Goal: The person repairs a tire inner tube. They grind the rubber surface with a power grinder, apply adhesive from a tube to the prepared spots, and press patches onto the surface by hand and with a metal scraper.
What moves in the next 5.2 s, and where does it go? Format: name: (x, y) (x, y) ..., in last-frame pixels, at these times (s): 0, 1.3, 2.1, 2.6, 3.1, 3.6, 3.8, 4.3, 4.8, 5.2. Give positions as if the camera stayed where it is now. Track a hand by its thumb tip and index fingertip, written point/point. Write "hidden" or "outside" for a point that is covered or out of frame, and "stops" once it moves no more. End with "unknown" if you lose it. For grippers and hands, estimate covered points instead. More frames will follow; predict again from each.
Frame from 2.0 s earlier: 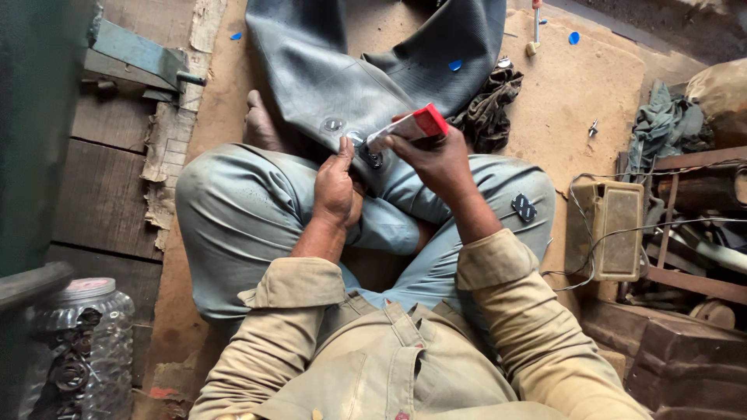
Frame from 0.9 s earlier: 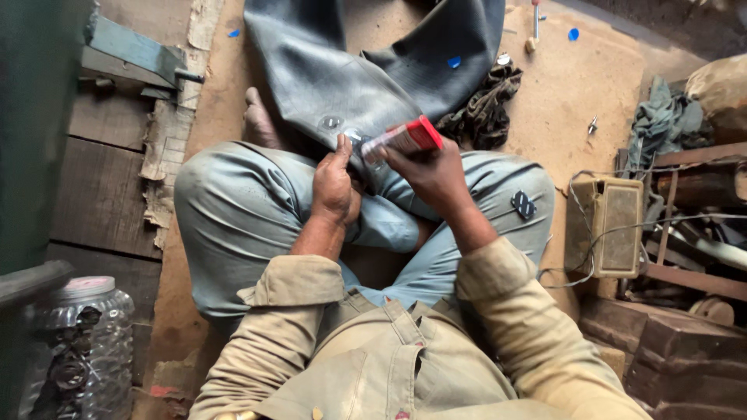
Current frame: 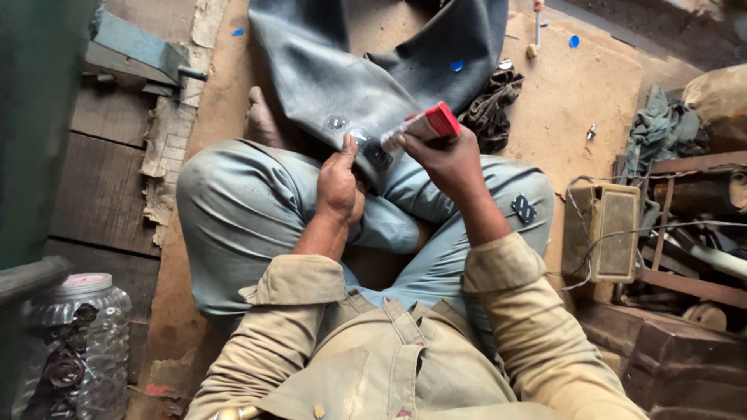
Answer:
red and white adhesive tube: (420, 126) (413, 124) (424, 123) (422, 135) (421, 143) (430, 150) (443, 141) (437, 133) (422, 136) (418, 127)
right hand: (393, 146)/(401, 128) (390, 147)/(397, 131) (392, 146)/(399, 132) (399, 149)/(404, 136) (407, 149)/(413, 139) (413, 154)/(418, 143) (413, 153)/(419, 140) (407, 150)/(413, 141) (396, 150)/(404, 134) (389, 145)/(397, 129)

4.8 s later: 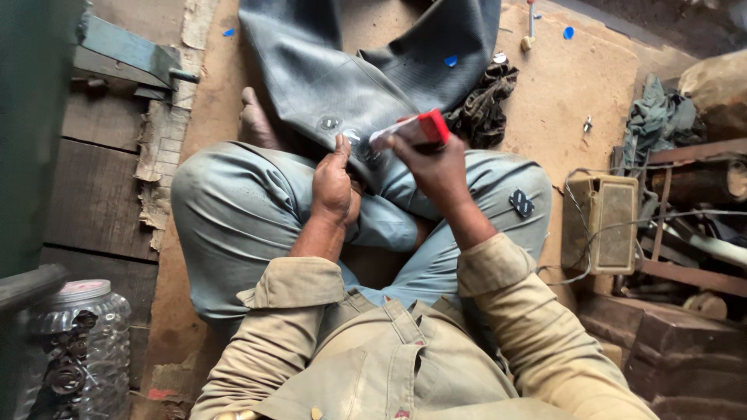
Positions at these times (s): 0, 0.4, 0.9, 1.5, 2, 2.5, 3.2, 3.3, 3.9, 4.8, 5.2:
black rubber inner tube: (341, 87) (340, 86) (343, 89) (342, 88) (338, 90) (334, 88) (337, 88) (336, 86) (344, 93) (376, 74) (372, 75)
red and white adhesive tube: (412, 131) (407, 122) (402, 131) (400, 126) (395, 119) (388, 114) (398, 120) (405, 115) (639, 168) (626, 191) (639, 210)
tan box with hinged lid: (602, 224) (602, 224) (602, 224) (602, 224) (602, 224) (602, 224) (602, 224) (602, 224) (602, 224) (602, 224) (615, 216)
left hand: (338, 137)/(363, 137) (341, 135)/(364, 134) (340, 135)/(364, 134) (337, 137)/(358, 136) (335, 138)/(357, 138) (335, 139)/(357, 140) (334, 136)/(355, 143) (334, 140)/(355, 143) (327, 138)/(347, 144) (335, 124)/(353, 115) (330, 124)/(349, 114)
right hand: (386, 146)/(394, 129) (379, 142)/(387, 125) (376, 147)/(385, 135) (379, 140)/(388, 135) (376, 137)/(387, 129) (373, 137)/(387, 131) (380, 140)/(393, 133) (382, 140)/(396, 135) (615, 154)/(599, 143) (632, 188)/(624, 178) (633, 205)/(622, 194)

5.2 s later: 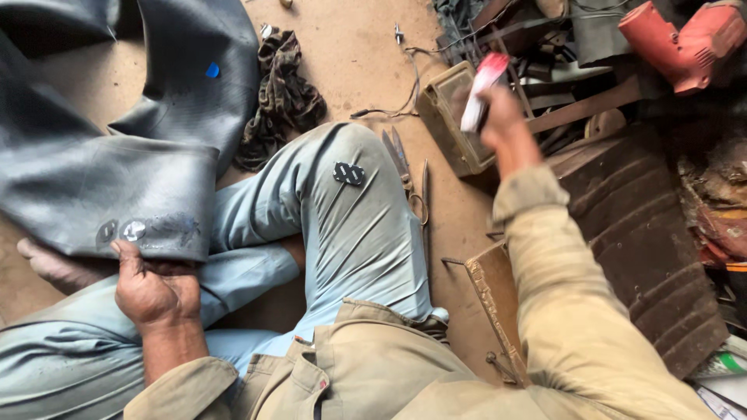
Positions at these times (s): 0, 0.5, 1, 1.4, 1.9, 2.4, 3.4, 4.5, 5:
black rubber inner tube: (117, 163) (114, 167) (102, 189) (86, 221) stops
black rubber patch with blue backing: (349, 174) (349, 174) (360, 181) (339, 210) (312, 249) (306, 254) (301, 263) (300, 269) (297, 269)
tan box with hinged lid: (458, 119) (465, 114) (462, 135) stops
left hand: (113, 241)/(134, 211) (108, 242)/(133, 210) (133, 260)/(165, 238) (230, 276)/(211, 256) (298, 265)/(304, 260) (301, 268)/(306, 262) (300, 274)/(304, 269) (294, 283)/(302, 277) (293, 283)/(301, 275)
right hand: (475, 90)/(462, 85) (486, 118)/(498, 98) (359, 191)/(362, 170) (356, 209)/(347, 199) (324, 243)/(312, 237) (314, 246)/(300, 235) (310, 258)/(297, 248) (305, 259)/(292, 252) (305, 259)/(290, 252)

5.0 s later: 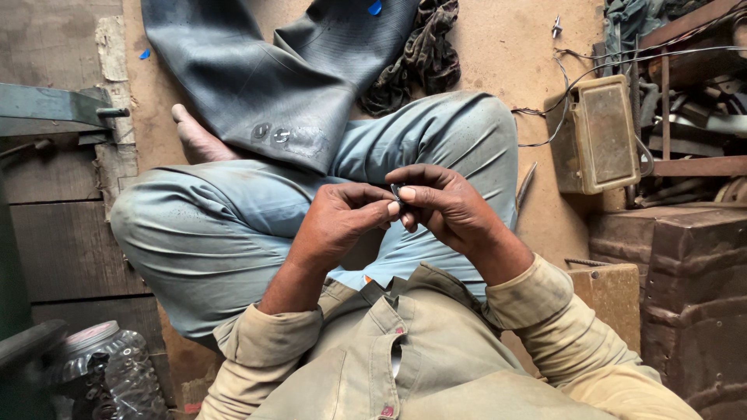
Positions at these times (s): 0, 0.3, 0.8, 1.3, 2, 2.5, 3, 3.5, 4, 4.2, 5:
black rubber patch with blue backing: (397, 196) (395, 195) (392, 192) (383, 191) (387, 195) (387, 195) (389, 196) (392, 199) (392, 185) (389, 189) (378, 181)
left hand: (392, 206)/(398, 204) (391, 206)/(397, 203) (388, 203)/(392, 200) (379, 196)/(382, 192) (387, 201)/(383, 198) (385, 203)/(383, 199) (391, 206)/(386, 203) (381, 212)/(380, 210) (375, 201)/(370, 193) (380, 196)/(374, 190) (365, 187)/(361, 188)
right hand: (409, 189)/(394, 180) (407, 190)/(394, 180) (403, 190)/(392, 177) (398, 192)/(390, 189) (394, 199)/(392, 195) (398, 198)/(392, 195) (398, 200)/(393, 195) (406, 190)/(404, 189) (410, 188)/(408, 185) (405, 192)/(403, 186) (423, 152)/(424, 151)

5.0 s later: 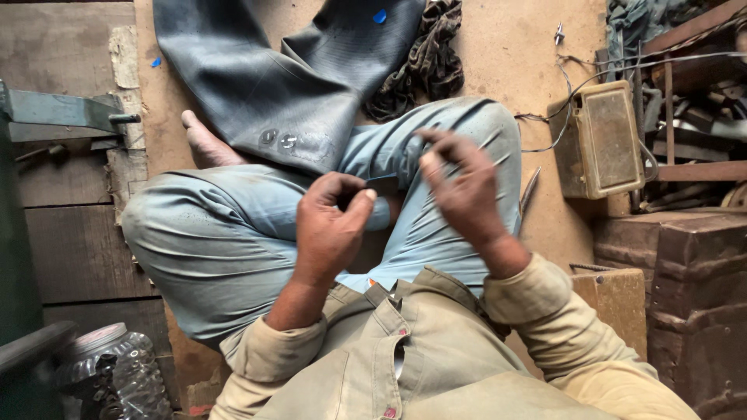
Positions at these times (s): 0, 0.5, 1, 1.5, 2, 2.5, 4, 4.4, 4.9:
black rubber inner tube: (279, 78) (279, 78) (279, 78) (279, 78) (279, 78) (279, 78) (279, 78) (279, 77) (257, 52)
black rubber patch with blue backing: (382, 186) (373, 182) (392, 192) (388, 199) (390, 196) (390, 200) (382, 181) (342, 71) (329, 34)
left hand: (369, 191)/(366, 193) (362, 193)/(359, 185) (361, 206)/(360, 180) (374, 211)/(382, 205) (375, 210)/(383, 207) (376, 210)/(379, 214) (322, 202)/(315, 187) (281, 135)/(297, 134) (271, 133)/(283, 126)
right hand: (426, 157)/(427, 157) (570, 63)/(578, 46) (400, 190)/(388, 176) (395, 197)/(383, 183) (391, 200)/(380, 177) (388, 203)/(383, 174) (400, 180)/(391, 168) (360, 75)/(358, 74) (336, 41)/(342, 42)

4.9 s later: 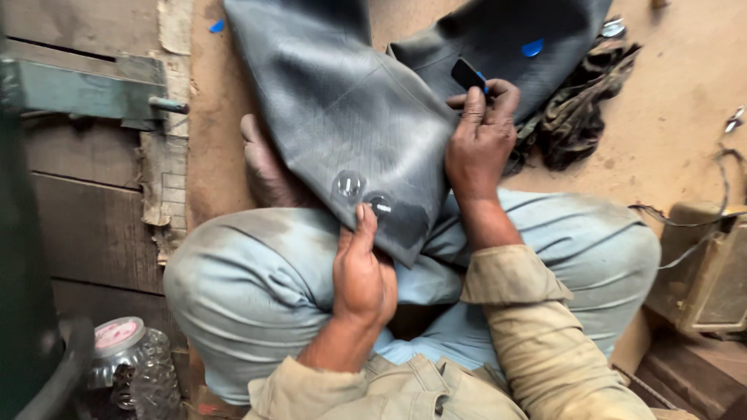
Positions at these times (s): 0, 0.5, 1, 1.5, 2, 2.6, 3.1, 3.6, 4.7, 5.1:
black rubber inner tube: (373, 99) (343, 57) (341, 46) (343, 42) (352, 66) (378, 138) (387, 140) (390, 136) stops
black rubber patch with blue backing: (469, 76) (473, 74) (471, 75) (479, 79) (480, 73) (432, 244) (427, 242) (428, 234) (407, 234) (406, 235)
left hand: (361, 211)/(372, 188) (356, 207)/(368, 186) (358, 206)/(377, 193) (354, 208)/(372, 194) (352, 206)/(372, 191) (357, 216)/(379, 203) (360, 211)/(385, 203) (360, 209)/(382, 200) (367, 211)/(389, 212) (381, 219)/(390, 214)
right hand: (477, 91)/(482, 92) (475, 90)/(480, 93) (474, 91)/(480, 90) (481, 96)/(486, 95) (486, 90)/(491, 89) (450, 247)/(453, 240) (443, 246)/(443, 241) (445, 247)/(445, 248) (430, 242)/(430, 243) (428, 241)/(429, 241)

